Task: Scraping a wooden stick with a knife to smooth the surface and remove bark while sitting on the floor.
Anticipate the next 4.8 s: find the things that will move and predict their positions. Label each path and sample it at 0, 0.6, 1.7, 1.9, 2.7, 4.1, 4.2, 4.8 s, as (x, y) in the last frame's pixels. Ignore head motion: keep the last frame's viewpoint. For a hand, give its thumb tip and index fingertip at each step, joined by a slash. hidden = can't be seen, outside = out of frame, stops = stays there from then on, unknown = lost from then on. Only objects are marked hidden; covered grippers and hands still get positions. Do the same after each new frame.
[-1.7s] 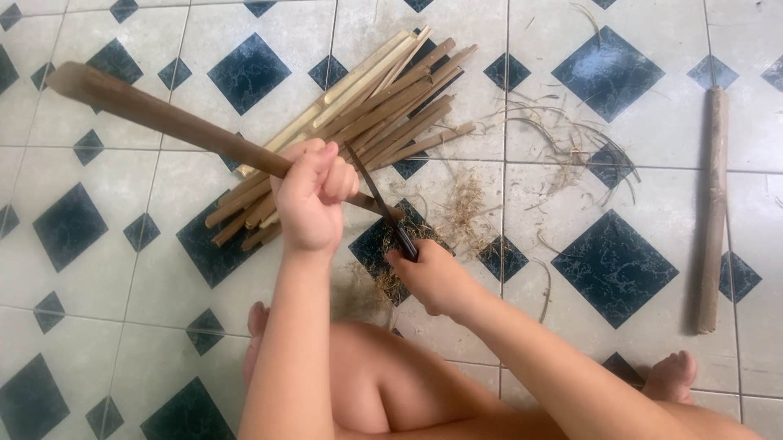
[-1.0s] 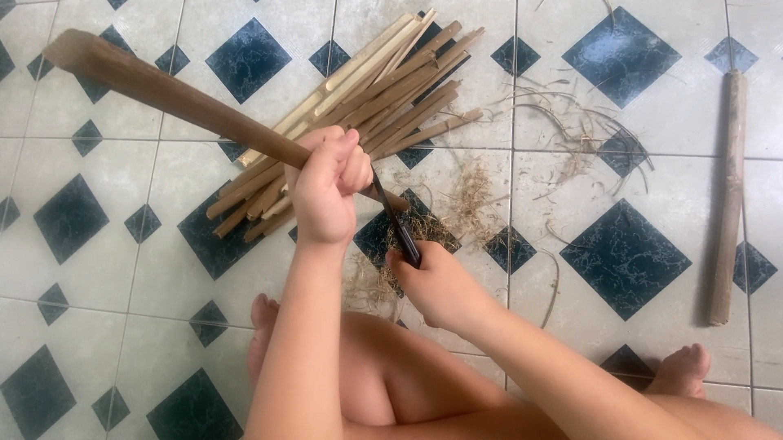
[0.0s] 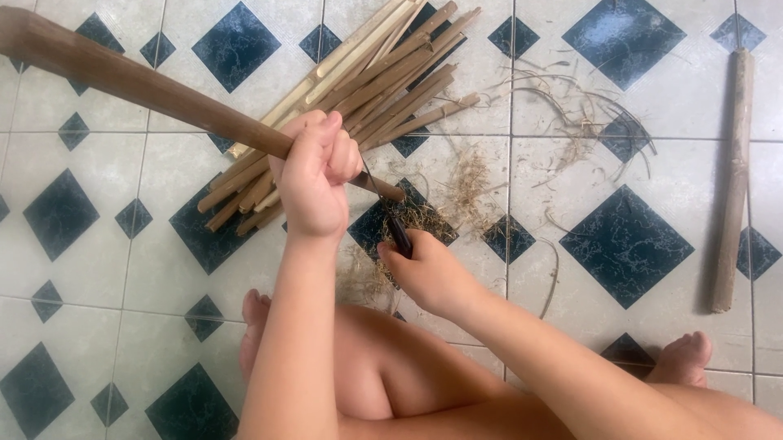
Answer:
long brown wooden stick: (203, 112) (219, 116) (206, 109) (206, 113) (238, 129) (207, 102) (206, 98) (220, 106)
black-handled knife: (384, 208) (386, 206) (387, 179) (390, 182) (391, 179) (380, 183) (386, 182) (392, 193)
left hand: (336, 116)/(315, 166) (345, 116)/(325, 172) (376, 148)/(340, 191) (369, 147)/(335, 189) (390, 170)/(349, 203) (344, 117)/(327, 177) (341, 114)/(326, 175) (350, 114)/(341, 175)
right hand: (386, 247)/(393, 270) (385, 244)/(394, 264) (390, 232)/(402, 254) (393, 233)/(404, 254) (395, 229)/(410, 253) (389, 237)/(404, 262) (397, 233)/(407, 255) (395, 234)/(411, 260)

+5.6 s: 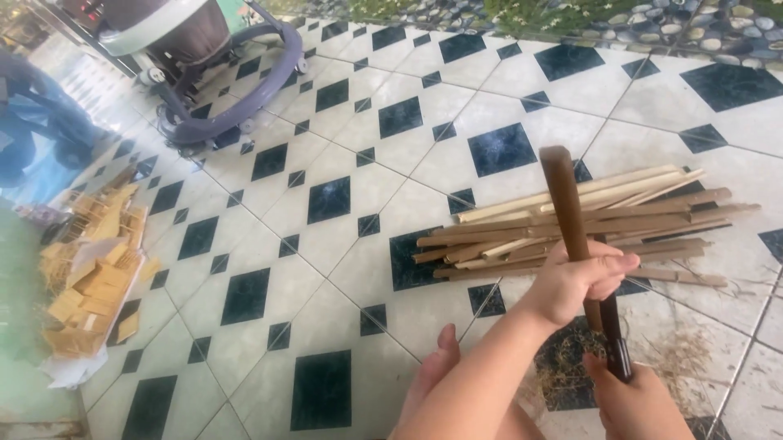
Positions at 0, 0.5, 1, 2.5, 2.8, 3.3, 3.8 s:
long brown wooden stick: (571, 226) (576, 223) (573, 228) (543, 219) (546, 218) (557, 232) (570, 233)
black-handled knife: (612, 330) (618, 324) (605, 337) (593, 323) (601, 327) (599, 331) (599, 333)
left hand: (629, 257)/(593, 290) (629, 260)/(597, 287) (630, 265)/(584, 289) (602, 246)/(569, 279) (607, 248)/(577, 280) (620, 262)/(584, 291) (629, 261)/(590, 295)
right hand: (593, 360)/(598, 400) (600, 357)/(613, 384) (590, 362)/(595, 395) (581, 362)/(584, 381) (590, 364)/(592, 383) (582, 363)/(586, 387) (566, 365)/(582, 399)

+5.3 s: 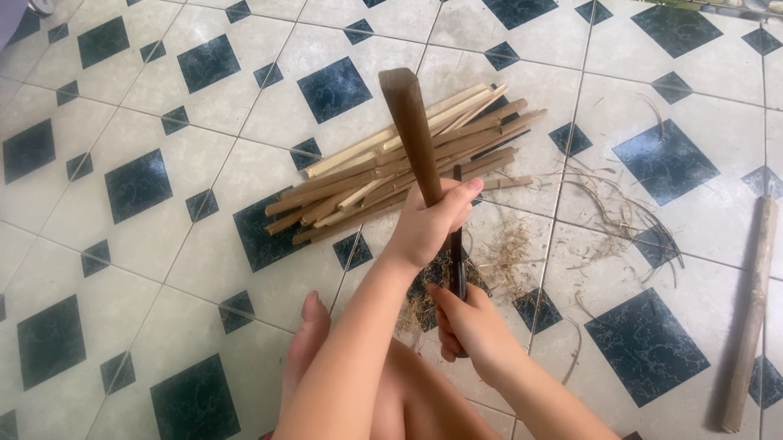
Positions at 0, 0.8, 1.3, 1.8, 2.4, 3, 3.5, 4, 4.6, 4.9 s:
right hand: (436, 288)/(449, 312) (434, 290)/(446, 316) (434, 290)/(445, 318) (433, 290)/(444, 318) (433, 291)/(443, 316) (434, 290)/(441, 317) (432, 289)/(441, 317) (429, 291)/(433, 316) stops

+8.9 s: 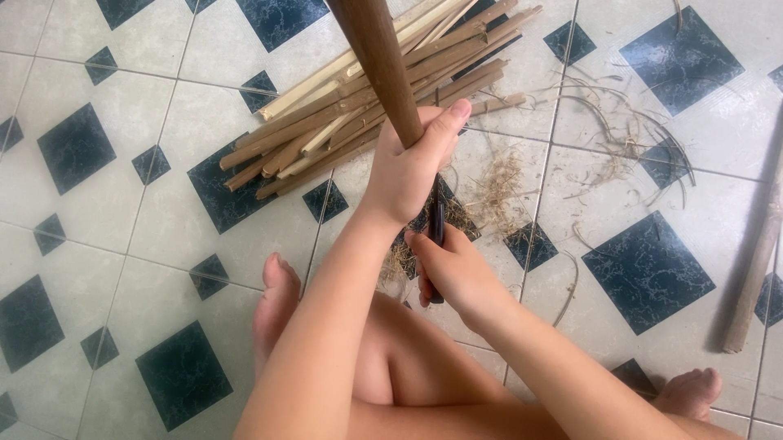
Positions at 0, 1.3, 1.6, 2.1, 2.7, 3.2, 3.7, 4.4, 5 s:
long brown wooden stick: (387, 76) (383, 81) (384, 84) (388, 87) (386, 93) (390, 94) (399, 102) (399, 102) (358, 86)
black-handled knife: (437, 207) (436, 208) (436, 210) (435, 210) (434, 212) (435, 212) (437, 213) (439, 211) (439, 180)
left hand: (465, 100)/(434, 165) (466, 101)/(438, 164) (466, 102)/(438, 165) (464, 108)/(438, 164) (463, 111)/(441, 167) (465, 113)/(446, 167) (476, 115)/(453, 170) (473, 115)/(453, 170) (448, 109)/(421, 162)
right hand: (410, 238)/(416, 264) (407, 238)/(413, 266) (407, 240)/(413, 266) (412, 239)/(416, 255) (412, 239)/(416, 257) (413, 241)/(416, 257) (415, 244)/(417, 257) (415, 242)/(418, 256) (426, 218)/(433, 241)

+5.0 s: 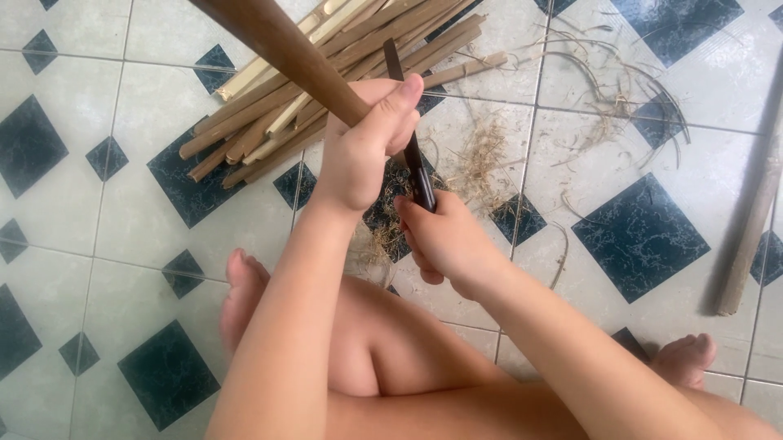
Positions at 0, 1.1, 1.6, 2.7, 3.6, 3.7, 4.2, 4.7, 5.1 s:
long brown wooden stick: (302, 64) (325, 59) (338, 62) (348, 68) (362, 78) (366, 80) (373, 86) (372, 87) (378, 90)
black-handled knife: (414, 159) (418, 166) (418, 166) (419, 169) (417, 183) (417, 183) (419, 186) (417, 189) (417, 193)
left hand: (407, 82)/(385, 145) (432, 90)/(395, 158) (436, 85)/(413, 146) (433, 87)/(408, 148) (438, 89)/(410, 148) (439, 91)/(415, 149) (444, 96)/(419, 154) (446, 95)/(421, 155) (452, 93)/(422, 152)
right hand: (403, 201)/(412, 225) (402, 204)/(406, 225) (402, 206)/(405, 227) (400, 208)/(406, 227) (397, 217)/(402, 231) (396, 216)/(403, 231) (393, 211)/(400, 232) stops

